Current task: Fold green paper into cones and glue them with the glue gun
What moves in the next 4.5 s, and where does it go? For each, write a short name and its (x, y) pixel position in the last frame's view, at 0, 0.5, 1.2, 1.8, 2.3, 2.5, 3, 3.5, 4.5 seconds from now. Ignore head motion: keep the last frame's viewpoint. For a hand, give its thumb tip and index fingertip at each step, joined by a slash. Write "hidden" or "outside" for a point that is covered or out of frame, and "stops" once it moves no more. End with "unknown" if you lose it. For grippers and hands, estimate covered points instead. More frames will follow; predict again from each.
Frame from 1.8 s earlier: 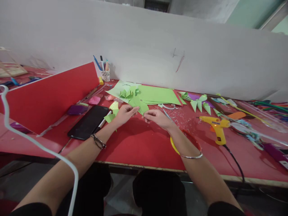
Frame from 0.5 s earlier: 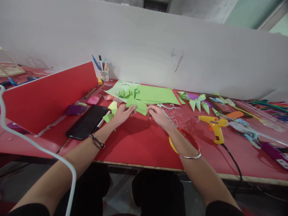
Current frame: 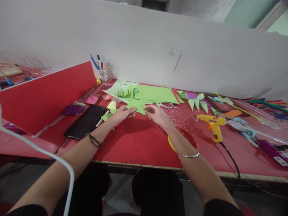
left hand: (137, 108)/(133, 116) (139, 112)/(137, 119) (138, 109)/(131, 117) (132, 103)/(131, 111) (132, 104)/(131, 112) (134, 105)/(129, 114) (137, 109)/(131, 117) (134, 107)/(129, 115) (134, 105)/(130, 111)
right hand: (146, 113)/(145, 110) (145, 108)/(144, 110) (141, 114)/(143, 119) (144, 112)/(145, 116) (144, 113)/(147, 116) (146, 106)/(145, 115) (141, 114)/(144, 118) (142, 114)/(144, 118) (145, 109)/(145, 115)

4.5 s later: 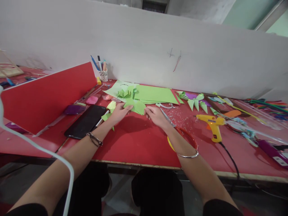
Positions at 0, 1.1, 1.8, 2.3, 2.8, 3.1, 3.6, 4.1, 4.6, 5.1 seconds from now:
left hand: (133, 105)/(129, 111) (135, 108)/(130, 113) (138, 112)/(132, 118) (137, 110)/(130, 117) (136, 108)/(129, 115) (135, 108)/(129, 114) (136, 110)/(130, 117) (134, 107)/(129, 114) (131, 103)/(127, 111) (136, 109)/(130, 116)
right hand: (144, 109)/(145, 115) (142, 114)/(143, 114) (139, 116)/(144, 120) (140, 115)/(142, 120) (141, 115)/(141, 120) (142, 116)/(141, 120) (140, 115)/(143, 120) (141, 113)/(141, 118) (143, 113)/(141, 115) (141, 112)/(144, 116)

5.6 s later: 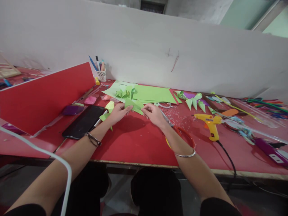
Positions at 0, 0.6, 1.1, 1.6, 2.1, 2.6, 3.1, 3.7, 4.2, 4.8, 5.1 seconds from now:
small green paper sheet: (135, 106) (133, 106) (134, 107) (134, 108) (134, 109) (131, 109) (130, 110) (129, 112) (131, 110) (134, 111) (133, 113)
left hand: (133, 107)/(127, 114) (133, 108)/(127, 112) (136, 113)/(136, 105) (138, 116)/(133, 115) (138, 116)/(135, 118) (136, 114)/(131, 122) (136, 113)/(133, 119) (135, 116)/(132, 118) (137, 115)/(133, 118) (139, 123)/(138, 119) (135, 123)/(137, 121)
right hand: (141, 109)/(143, 113) (143, 107)/(143, 114) (137, 116)/(138, 118) (139, 114)/(136, 108) (139, 114)/(129, 107) (136, 118)/(128, 107) (137, 116)/(129, 105) (139, 115)/(130, 106) (140, 114)/(132, 106) (139, 116)/(134, 115) (136, 120)/(133, 119)

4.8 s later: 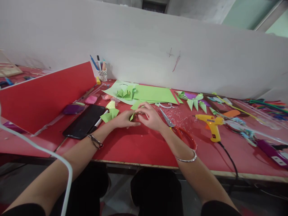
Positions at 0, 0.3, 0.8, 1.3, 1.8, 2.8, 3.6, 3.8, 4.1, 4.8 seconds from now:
small green paper sheet: (135, 110) (134, 112) (134, 112) (135, 114) (138, 109) (142, 107) (142, 107) (141, 108) (142, 107) (140, 108)
left hand: (140, 123)/(139, 119) (136, 123)/(137, 121) (135, 125)/(138, 123) (135, 126)/(137, 124) (139, 122)/(135, 123) (137, 111)/(136, 117) (136, 112)/(135, 118) (138, 114)/(137, 118) (136, 110)/(139, 110) (131, 105)/(135, 103)
right hand: (139, 116)/(135, 115) (137, 120)/(134, 119) (134, 122)/(132, 121) (137, 124)/(138, 125) (141, 115)/(139, 118) (143, 109)/(142, 111) (140, 115)/(141, 112) (141, 113)/(142, 114) (142, 111)/(141, 112) (139, 118)/(136, 110)

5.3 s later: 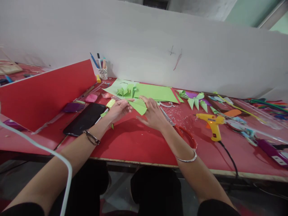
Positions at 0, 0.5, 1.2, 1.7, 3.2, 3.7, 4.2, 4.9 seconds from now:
left hand: (129, 100)/(134, 101) (135, 105)/(138, 103) (137, 108)/(140, 110) (138, 109)/(140, 112) (139, 111)/(135, 118) (141, 125)/(134, 122) (135, 105)/(131, 120) (135, 105)/(130, 117)
right hand: (137, 117)/(136, 110) (146, 102)/(139, 103) (142, 107)/(141, 105) (141, 107)/(142, 106) (139, 112)/(140, 107) (134, 124)/(133, 125) (135, 117)/(135, 118) (140, 110)/(137, 111)

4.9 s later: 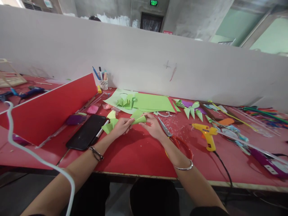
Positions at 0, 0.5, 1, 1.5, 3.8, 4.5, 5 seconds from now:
small green paper sheet: (139, 118) (139, 117) (139, 117) (136, 119) (147, 143) (143, 150) (144, 158)
right hand: (139, 123)/(137, 123) (139, 123)/(138, 124) (139, 123)/(139, 124) (141, 120)/(144, 125) (152, 146)/(156, 128) (146, 168)/(142, 157) (156, 156)/(148, 154)

